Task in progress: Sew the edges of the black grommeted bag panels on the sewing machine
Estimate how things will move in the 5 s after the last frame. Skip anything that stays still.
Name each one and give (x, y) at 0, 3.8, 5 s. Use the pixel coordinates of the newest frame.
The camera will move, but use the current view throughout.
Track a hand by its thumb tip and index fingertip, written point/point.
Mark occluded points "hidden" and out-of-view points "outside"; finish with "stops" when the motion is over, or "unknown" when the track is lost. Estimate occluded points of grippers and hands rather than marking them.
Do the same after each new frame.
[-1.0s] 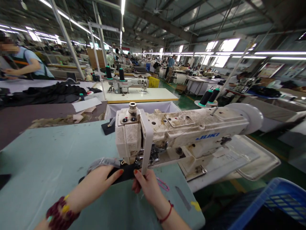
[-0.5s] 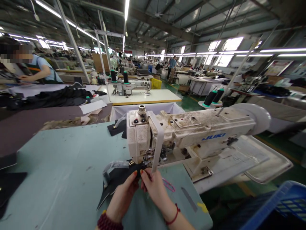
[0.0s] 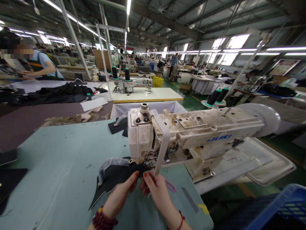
black grommeted bag panel with wrapped handle: (115, 178) (116, 177) (119, 190)
left hand: (136, 172)/(133, 191) (140, 164)/(139, 172) (143, 167)/(142, 181)
right hand: (146, 173)/(142, 183) (261, 137)/(257, 138) (266, 109)/(265, 116)

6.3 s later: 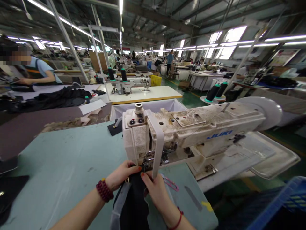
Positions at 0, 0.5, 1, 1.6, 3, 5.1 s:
black grommeted bag panel with wrapped handle: (133, 203) (137, 210) (142, 208) (141, 202) (141, 208) (142, 212)
left hand: (143, 168)/(146, 166) (142, 169)/(146, 165) (143, 168)/(146, 165) (143, 165)/(145, 158) (138, 180)/(142, 178) (141, 197)/(147, 183)
right hand: (141, 173)/(143, 185) (143, 173)/(144, 183) (143, 172)/(144, 182) (143, 173)/(149, 183) (143, 190)/(148, 199) (148, 196)/(152, 209)

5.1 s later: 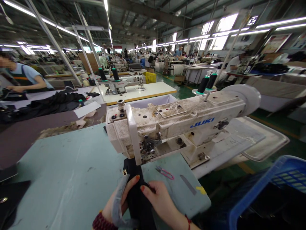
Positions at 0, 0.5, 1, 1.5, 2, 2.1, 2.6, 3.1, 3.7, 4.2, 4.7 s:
black grommeted bag panel with wrapped handle: (138, 201) (136, 200) (136, 199) (137, 200) (137, 197) (137, 196) (137, 188) (135, 182) (134, 184) (133, 181) (132, 181)
right hand: (142, 185)/(147, 197) (140, 186)/(150, 198) (141, 185)/(150, 198) (141, 184)/(150, 196) (141, 181)/(150, 193) (141, 179)/(150, 191) (140, 171)/(148, 182) (139, 166)/(147, 175) (139, 165)/(144, 175) (140, 164)/(143, 175) (139, 163)/(141, 175)

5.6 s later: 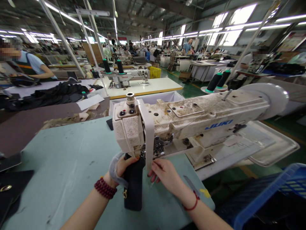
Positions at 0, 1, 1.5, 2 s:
black grommeted bag panel with wrapped handle: (133, 178) (130, 176) (130, 175) (128, 176)
left hand: (141, 157)/(144, 157) (139, 156)/(141, 150) stops

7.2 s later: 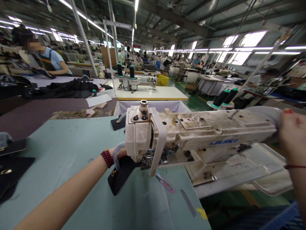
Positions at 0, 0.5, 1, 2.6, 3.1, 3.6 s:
sewing machine handwheel: (277, 124) (284, 126) (284, 126) (284, 126) (280, 125) (278, 125)

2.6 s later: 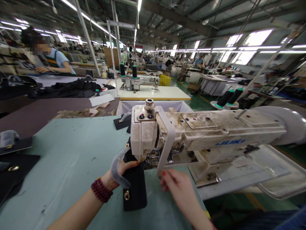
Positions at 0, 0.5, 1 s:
right hand: (170, 171)/(168, 179) (284, 113)/(283, 122) (278, 108)/(279, 114)

